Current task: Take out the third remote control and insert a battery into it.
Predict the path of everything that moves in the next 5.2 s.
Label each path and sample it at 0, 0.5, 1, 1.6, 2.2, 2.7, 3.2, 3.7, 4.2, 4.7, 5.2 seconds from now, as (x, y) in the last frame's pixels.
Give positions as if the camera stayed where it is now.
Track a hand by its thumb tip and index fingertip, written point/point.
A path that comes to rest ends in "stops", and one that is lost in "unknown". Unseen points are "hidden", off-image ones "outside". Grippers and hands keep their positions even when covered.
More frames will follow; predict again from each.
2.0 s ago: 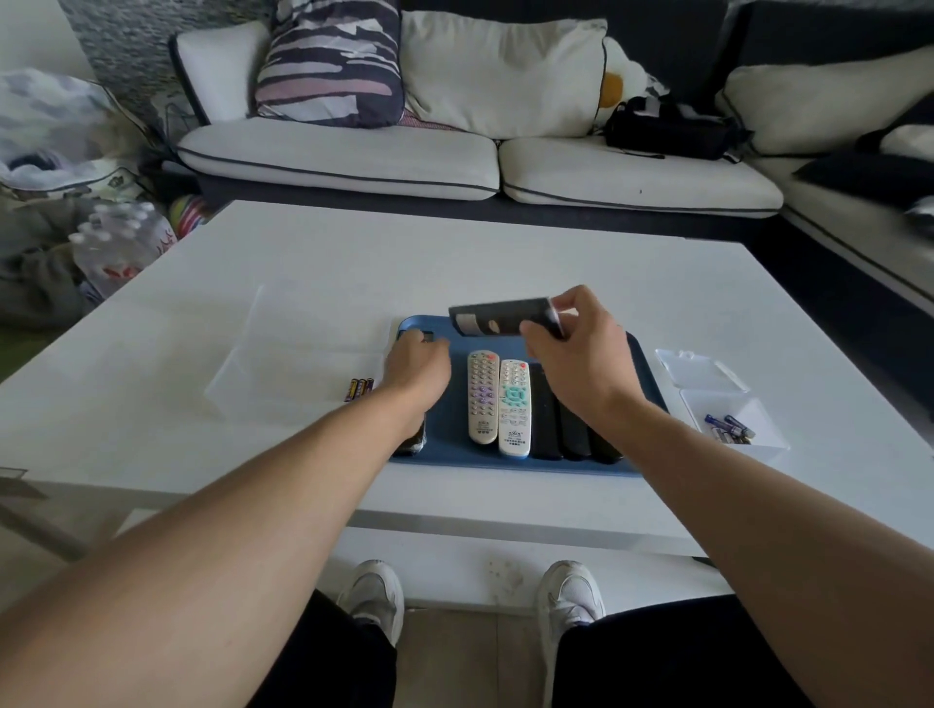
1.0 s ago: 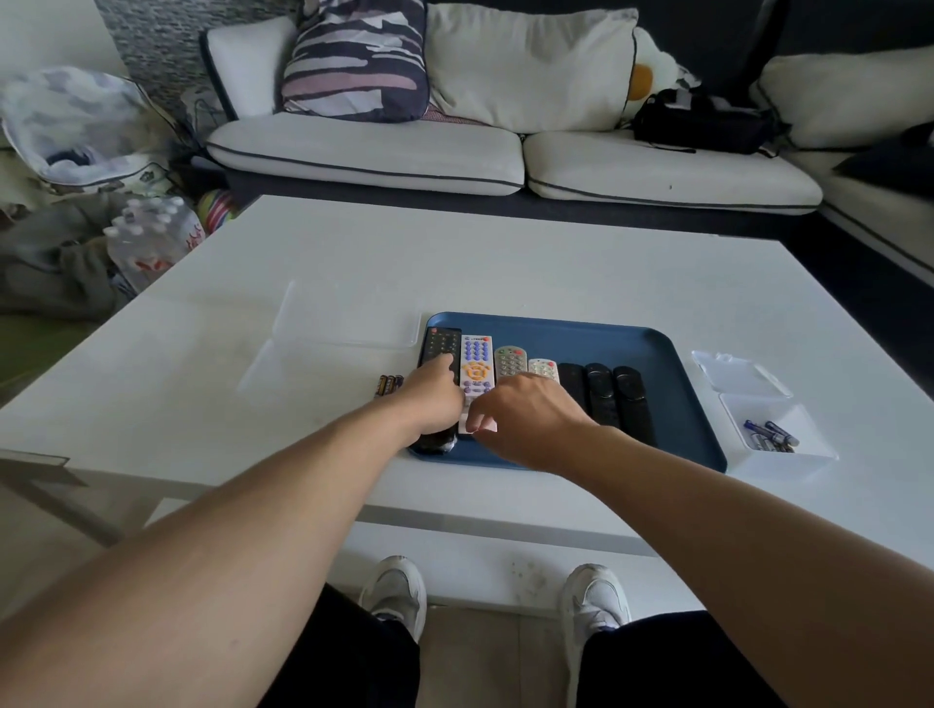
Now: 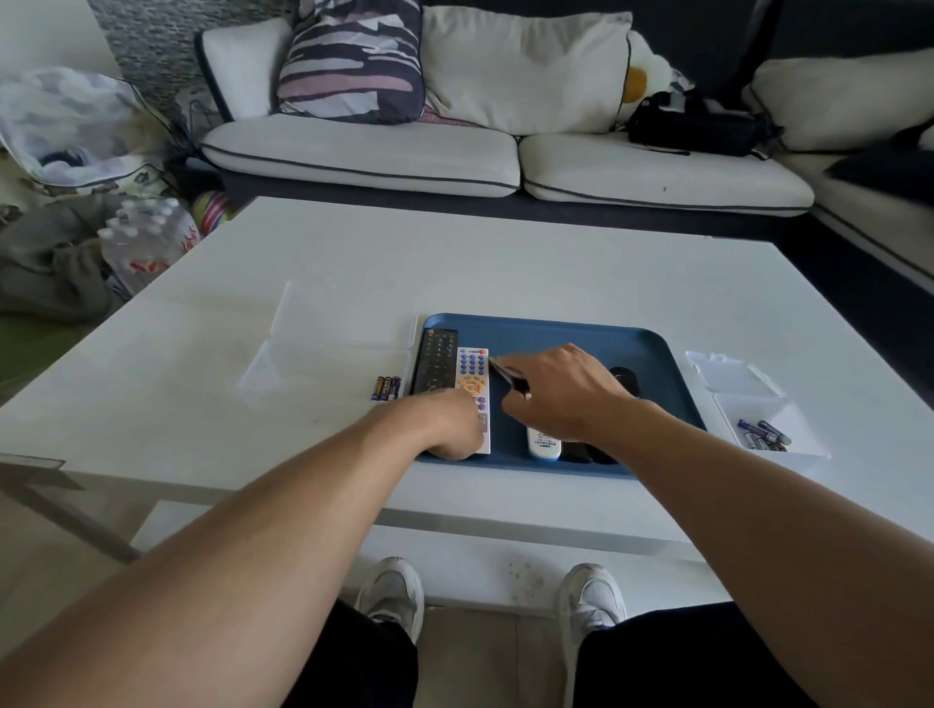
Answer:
gray remote with black back: (509, 377) (521, 317) (517, 323) (535, 339) (483, 334) (509, 337) (528, 331) (530, 341) (538, 331) (534, 344) (535, 348)
black battery cover with white label: hidden (540, 320) (517, 354) (524, 380) (544, 494) stops
pair of dark purple batteries: hidden hidden hidden hidden (481, 354) (502, 354) (522, 349) (525, 355) (526, 357) (527, 359) (521, 369)
left hand: (457, 421)/(456, 424) (507, 331)/(506, 334) (505, 312)/(522, 316) (516, 325)/(537, 317) (484, 346)/(487, 329) (505, 347)/(514, 334) (497, 304)/(543, 337) (506, 316)/(545, 345) (519, 332)/(528, 305) (513, 331)/(525, 357) (519, 334)/(528, 369)
right hand: (516, 388)/(525, 389) (561, 316)/(555, 320) (523, 333)/(533, 318) (520, 356)/(545, 340) (548, 492)/(556, 487) (542, 490)/(555, 483) (522, 360)/(517, 328) (513, 370)/(523, 336) (527, 351)/(531, 350) (521, 364)/(517, 358) (513, 376)/(513, 368)

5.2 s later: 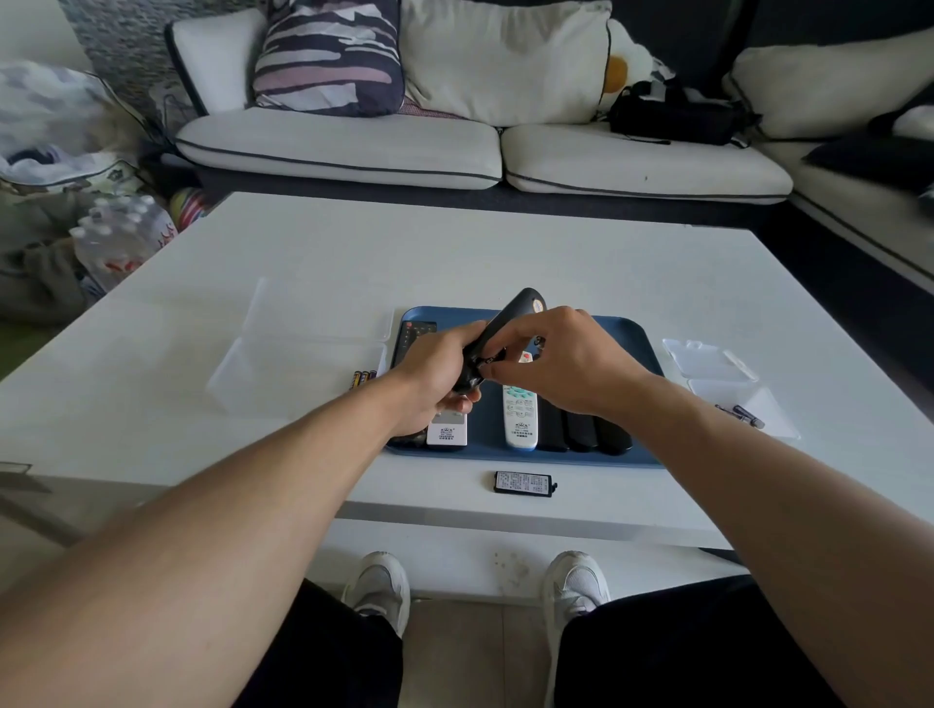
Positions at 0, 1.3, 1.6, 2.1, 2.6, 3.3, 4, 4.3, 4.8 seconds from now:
gray remote with black back: (496, 336) (385, 295) (291, 298) (232, 314) (240, 314) (248, 309) (492, 362) (495, 369) (486, 394)
pair of dark purple batteries: (490, 359) (510, 368) (463, 376) (333, 375) (343, 385) stops
left hand: (490, 325)/(498, 359) (362, 291)/(392, 299) (273, 290)/(299, 296) (211, 306)/(241, 307) (214, 309)/(245, 306) (227, 301)/(259, 302) (486, 358)/(499, 367) (487, 366)/(498, 370) (441, 365)/(450, 384)
right hand: (484, 366)/(484, 358) (492, 351)/(470, 355) (440, 366)/(425, 358) (334, 365)/(317, 375) (345, 365)/(343, 371) (363, 343)/(331, 356) (505, 398)/(506, 376) (494, 408)/(506, 379) (475, 427)/(498, 400)

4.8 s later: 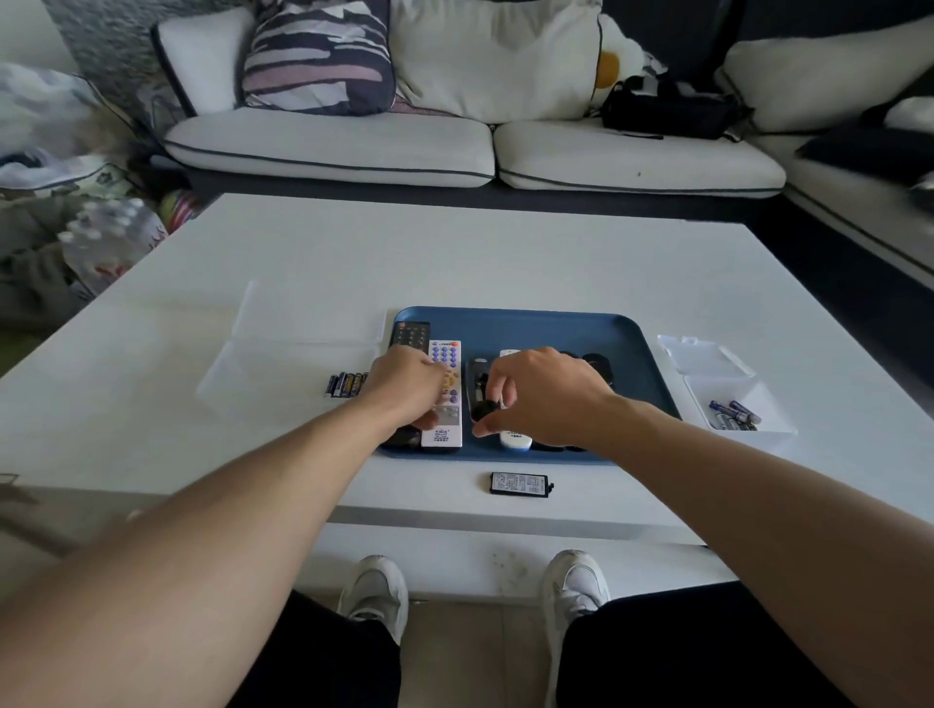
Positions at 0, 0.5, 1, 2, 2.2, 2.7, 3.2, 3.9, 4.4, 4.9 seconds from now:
gray remote with black back: (480, 394) (487, 398) (487, 398) (487, 398) (487, 398) (487, 398) (487, 398) (487, 398) (478, 394) (453, 328)
purple battery: hidden hidden hidden hidden hidden (718, 404) (664, 332) hidden hidden hidden
left hand: (434, 366)/(444, 385) (444, 398)/(442, 379) (525, 365)/(518, 338) (596, 353)/(598, 338) (597, 353)/(602, 338) (590, 349)/(594, 338) (561, 338)/(563, 327) (450, 346)/(457, 343) (441, 351)/(447, 356) (466, 312)/(478, 334)
right hand: (470, 428)/(493, 400) (461, 471)/(479, 441) (733, 364)/(704, 362) (743, 400)/(734, 400) (732, 405)/(740, 395) (746, 400)/(741, 391) (666, 350)/(653, 335) (469, 455)/(479, 428) (462, 432)/(472, 404) (485, 357)/(483, 349)

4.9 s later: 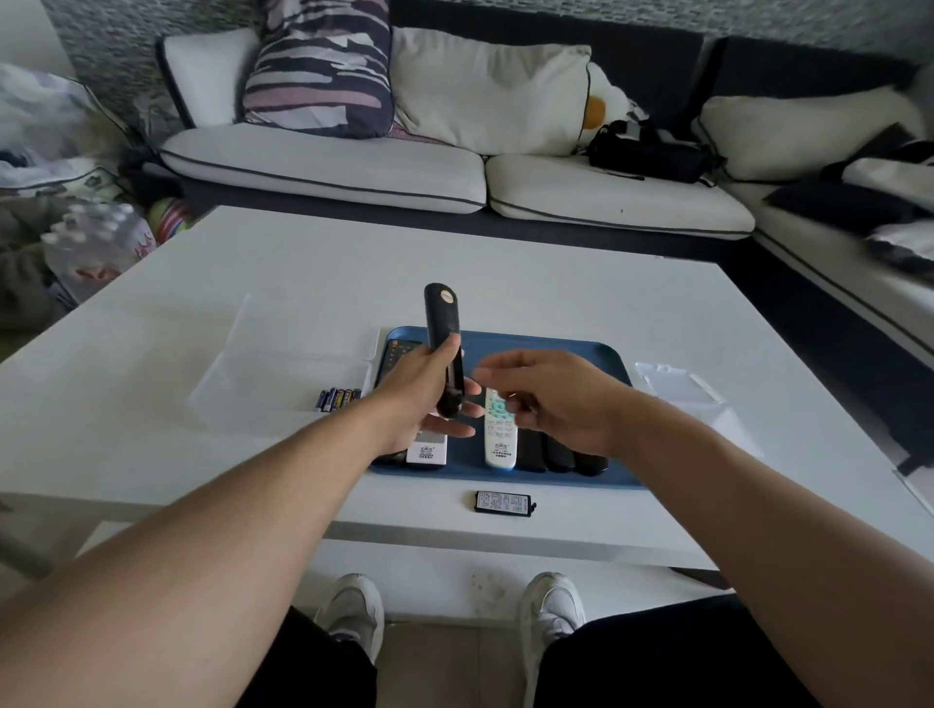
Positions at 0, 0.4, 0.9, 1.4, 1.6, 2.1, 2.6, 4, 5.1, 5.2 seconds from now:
gray remote with black back: (445, 349) (449, 353) (467, 357) (478, 358) (522, 355) (578, 347) (589, 351) (524, 358) (490, 356) (487, 354)
purple battery: hidden (515, 368) (507, 352) (603, 350) hidden hidden hidden (538, 334) (490, 385) (486, 381)
purple battery: hidden (518, 384) (542, 381) (613, 367) (695, 385) (721, 397) (714, 410) hidden (545, 347) (551, 341)
left hand: (459, 335)/(469, 357) (462, 338)/(471, 359) (465, 336)/(491, 368) (477, 338)/(500, 369) (519, 336)/(539, 368) (568, 332)/(589, 358) (579, 335)/(598, 363) (520, 339)/(540, 373) (497, 356)/(519, 377) (495, 352)/(515, 369)
right hand: (477, 379)/(475, 371) (513, 377)/(488, 363) (516, 343)/(510, 349) (594, 336)/(583, 336) (668, 366)/(664, 361) (710, 407)/(696, 410) (705, 414)/(687, 419) (529, 344)/(540, 328) (486, 371)/(512, 341) (502, 348)/(518, 339)

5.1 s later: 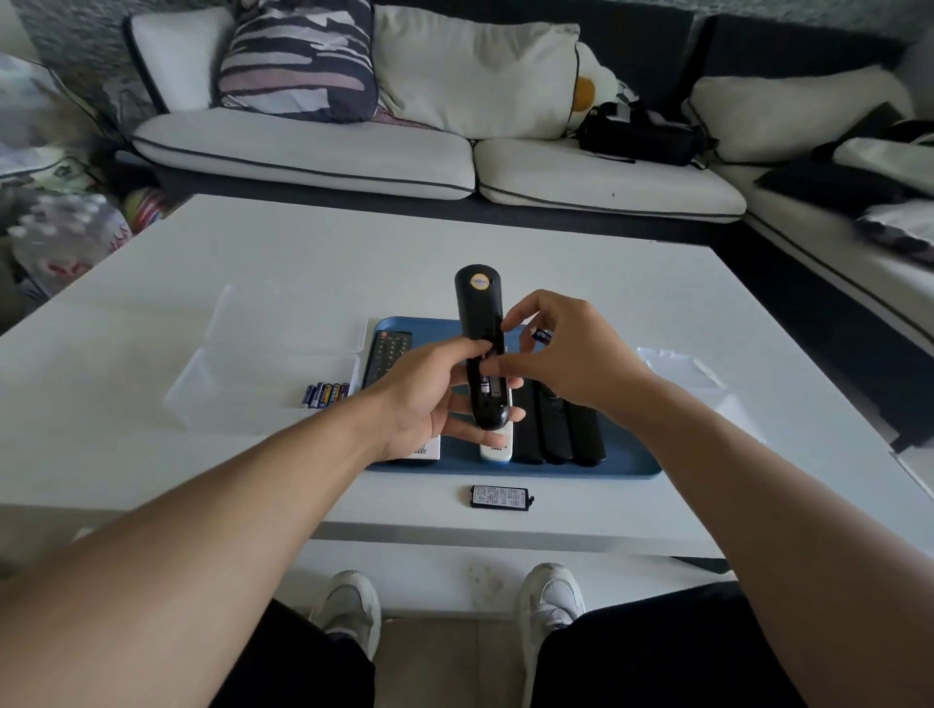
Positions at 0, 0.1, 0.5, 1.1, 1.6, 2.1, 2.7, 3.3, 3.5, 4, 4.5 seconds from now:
gray remote with black back: (485, 346) (481, 344) (461, 332) (457, 321) (460, 320) (469, 329) (465, 324) (481, 333) (488, 334) (447, 345) (453, 350)
purple battery: (485, 377) (481, 373) (467, 358) (467, 344) (467, 346) (475, 352) (474, 352) (484, 357) (491, 362) (451, 367) (455, 372)
purple battery: (541, 336) (548, 329) (530, 330) (498, 346) (509, 335) (516, 312) (498, 343) (496, 354) (503, 356) (461, 367) (465, 370)
left hand: (492, 346)/(515, 367) (489, 342)/(510, 359) (465, 331)/(485, 341) (467, 337)/(481, 331) (463, 335)/(480, 326) (468, 337)/(487, 331) (480, 334)/(489, 331) (484, 333)/(502, 333) (491, 338)/(506, 337) (461, 370)/(458, 350) (464, 376)/(469, 360)
right hand: (480, 362)/(506, 330) (496, 337)/(512, 327) (532, 346)/(528, 333) (504, 356)/(508, 342) (520, 341)/(498, 329) (511, 331)/(506, 303) (503, 354)/(509, 345) (497, 373)/(525, 355) (499, 379)/(529, 360) (499, 480)/(508, 475) (504, 499)/(509, 465)

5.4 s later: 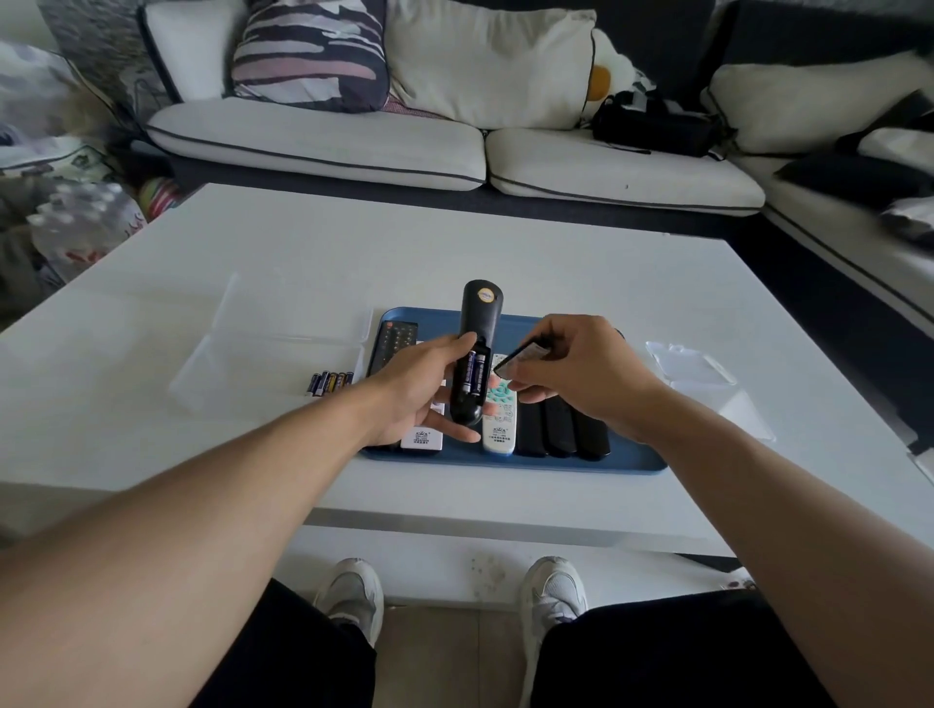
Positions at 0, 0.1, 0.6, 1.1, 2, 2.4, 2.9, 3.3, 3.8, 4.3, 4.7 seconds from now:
gray remote with black back: (474, 352) (475, 353) (481, 349) (485, 353) (475, 317) (460, 346) (480, 355) (470, 393) (460, 397) stops
black battery cover with white label: (521, 352) (511, 360) (494, 356) (491, 367) (484, 340) hidden hidden hidden hidden hidden hidden
left hand: (476, 339)/(492, 359) (477, 336)/(495, 362) (481, 325)/(514, 364) (489, 324)/(514, 364) (467, 309)/(487, 332) (465, 336)/(485, 351) (427, 347)/(432, 329) (426, 408)/(432, 381) (425, 413)/(425, 354) (465, 440)/(465, 392) (457, 453)/(456, 401)
right hand: (507, 372)/(520, 367) (501, 377)/(504, 369) (490, 372)/(498, 331) (494, 363)/(491, 330) (485, 382)/(490, 347) (471, 415)/(460, 358) (488, 370)/(489, 356) (476, 431)/(456, 394) (461, 443)/(439, 409) (481, 423)/(511, 380) (463, 408)/(513, 382)

